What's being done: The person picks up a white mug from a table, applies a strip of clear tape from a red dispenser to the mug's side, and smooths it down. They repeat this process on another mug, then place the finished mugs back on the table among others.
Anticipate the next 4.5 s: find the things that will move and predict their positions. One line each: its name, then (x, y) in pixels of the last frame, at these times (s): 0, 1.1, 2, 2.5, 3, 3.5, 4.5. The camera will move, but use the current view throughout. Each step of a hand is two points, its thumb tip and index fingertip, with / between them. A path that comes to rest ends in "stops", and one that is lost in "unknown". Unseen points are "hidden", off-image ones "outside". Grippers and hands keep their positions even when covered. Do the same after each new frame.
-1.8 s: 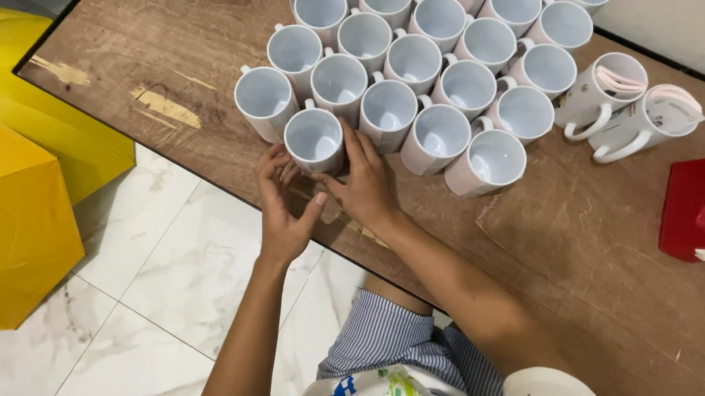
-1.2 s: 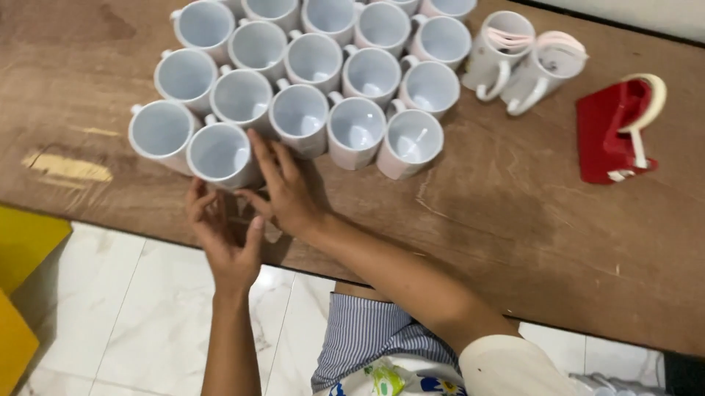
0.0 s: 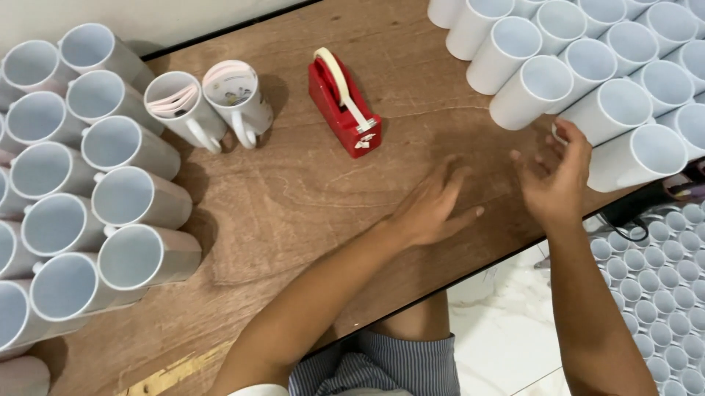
white mug: (531, 92) (465, 188) (299, 210) (254, 206) (257, 206) (258, 203) (265, 204)
pale pink transfer paper: hidden hidden hidden hidden hidden (148, 66) (270, 207)
left hand: (481, 211)/(473, 171) (377, 209)/(370, 163) (286, 247)/(288, 224) (251, 219)/(258, 199) (254, 218)/(264, 199) (256, 217)/(265, 194) (253, 209)/(261, 195)
right hand: (515, 155)/(555, 121) (506, 204)/(505, 164) (336, 191)/(328, 174) (266, 178)/(277, 155) (177, 85)/(162, 85) (150, 63)/(149, 57) (281, 218)/(266, 188)

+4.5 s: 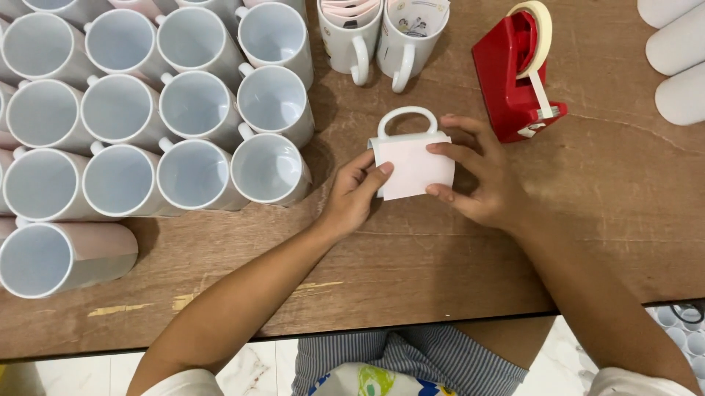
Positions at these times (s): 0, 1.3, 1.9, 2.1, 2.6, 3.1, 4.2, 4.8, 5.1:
left hand: (389, 164)/(399, 151) (400, 196)/(390, 147) stops
right hand: (426, 185)/(429, 148) (422, 197)/(429, 152) (422, 198)/(429, 154) (422, 199)/(430, 154) (422, 199)/(429, 154) (422, 199)/(430, 154) (422, 197)/(430, 152) (464, 185)/(480, 126) (579, 93)/(561, 95)

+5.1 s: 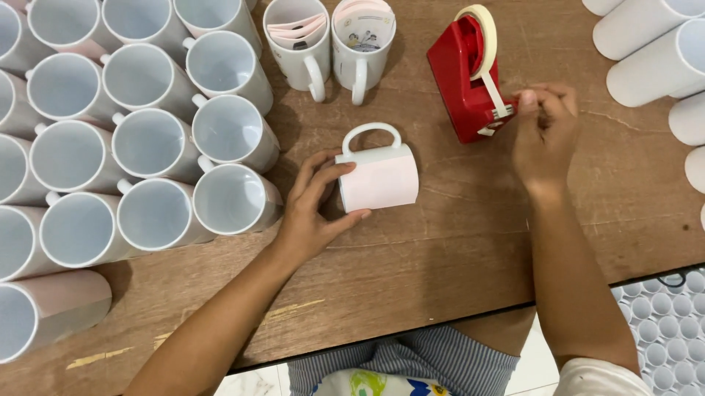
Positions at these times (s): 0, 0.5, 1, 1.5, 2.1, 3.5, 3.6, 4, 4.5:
small strip of tape: hidden (497, 102) (503, 103) (503, 117) (502, 120) (374, 161) (375, 161) (375, 165) (375, 169)
right hand: (528, 93)/(513, 94) (501, 97)/(496, 104) (510, 104)/(510, 114) (501, 121)/(503, 122) (500, 122)/(503, 118) (376, 173)/(374, 162) (377, 174)/(375, 162) (376, 173)/(377, 160) (392, 178)/(378, 172)

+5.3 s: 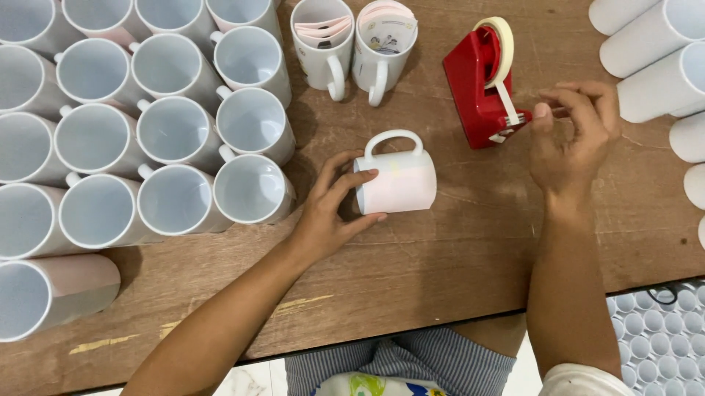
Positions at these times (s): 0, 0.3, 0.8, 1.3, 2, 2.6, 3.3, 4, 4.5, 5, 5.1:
white mug: (395, 181) (396, 182) (396, 181) (396, 180) (396, 178) (393, 169) (394, 169) (392, 167) stops
pale pink transfer paper: (399, 188) (399, 189) (398, 188) (398, 187) (398, 184) (396, 174) (397, 172) (396, 171) (394, 170) (390, 164) (391, 164)
small strip of tape: (397, 167) (396, 167) (396, 167) (397, 167) (395, 164) (391, 154) (391, 153) (389, 151) (388, 149) (388, 139) (389, 141)
small strip of tape: hidden hidden (516, 105) (514, 125) (516, 127) (509, 141) (403, 196) (401, 194) (399, 195) (394, 186) (392, 186)
left hand: (384, 217)/(374, 175) (382, 218)/(373, 173) (382, 216)/(372, 172) (381, 215)/(371, 171) (381, 212)/(371, 168) (383, 202)/(365, 156) (388, 201)/(366, 152) (387, 202)/(367, 155) (386, 200)/(366, 151) (377, 193)/(342, 153) (378, 197)/(353, 157)
right hand: (544, 102)/(542, 93) (511, 105)/(505, 107) (522, 106)/(514, 112) (513, 126)/(510, 129) (518, 132)/(515, 128) (507, 145)/(510, 139) (406, 202)/(442, 191) (402, 193)/(436, 177) (404, 198)/(434, 161) (401, 194)/(421, 147) (401, 194)/(423, 145)

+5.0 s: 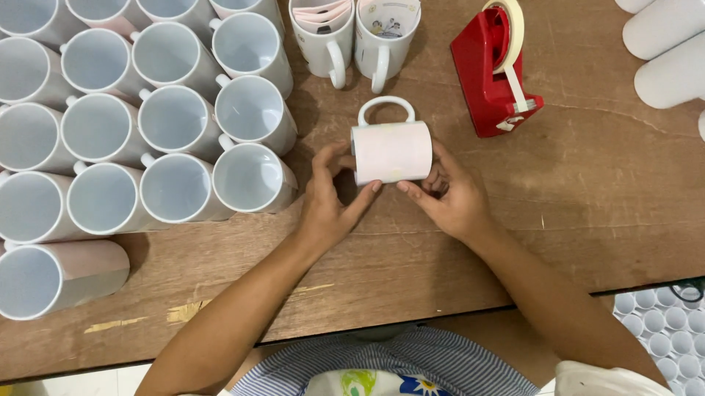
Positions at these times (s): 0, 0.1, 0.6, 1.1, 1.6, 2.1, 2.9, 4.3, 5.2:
left hand: (379, 183)/(343, 142) (379, 187)/(354, 146) (400, 186)/(376, 128) (392, 185)/(377, 134) (386, 186)/(375, 143) stops
right hand: (404, 184)/(426, 135) (405, 184)/(428, 133) (408, 182)/(427, 134) (401, 181)/(421, 144) (398, 182)/(419, 149) (400, 183)/(419, 150) (400, 182)/(418, 153) (407, 186)/(417, 163) (397, 184)/(406, 139)

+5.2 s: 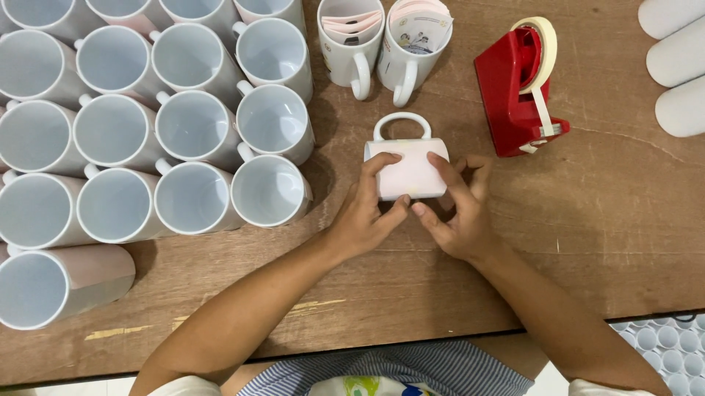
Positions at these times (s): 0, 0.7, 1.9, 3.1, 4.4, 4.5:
white mug: (407, 168) (406, 169) (410, 172) (409, 170) (409, 182) (409, 182)
pale pink transfer paper: (409, 169) (409, 170) (413, 173) (411, 171) (412, 183) (413, 183)
left hand: (404, 199)/(396, 161) (403, 198)/(394, 159) (405, 205)/(402, 165) (405, 199)/(400, 161) (410, 217)/(408, 188) (409, 218)/(407, 188)
right hand: (417, 202)/(429, 157) (408, 211)/(416, 169) (416, 196)/(441, 152) (427, 191)/(443, 143) (416, 208)/(448, 144) (416, 208)/(450, 146)

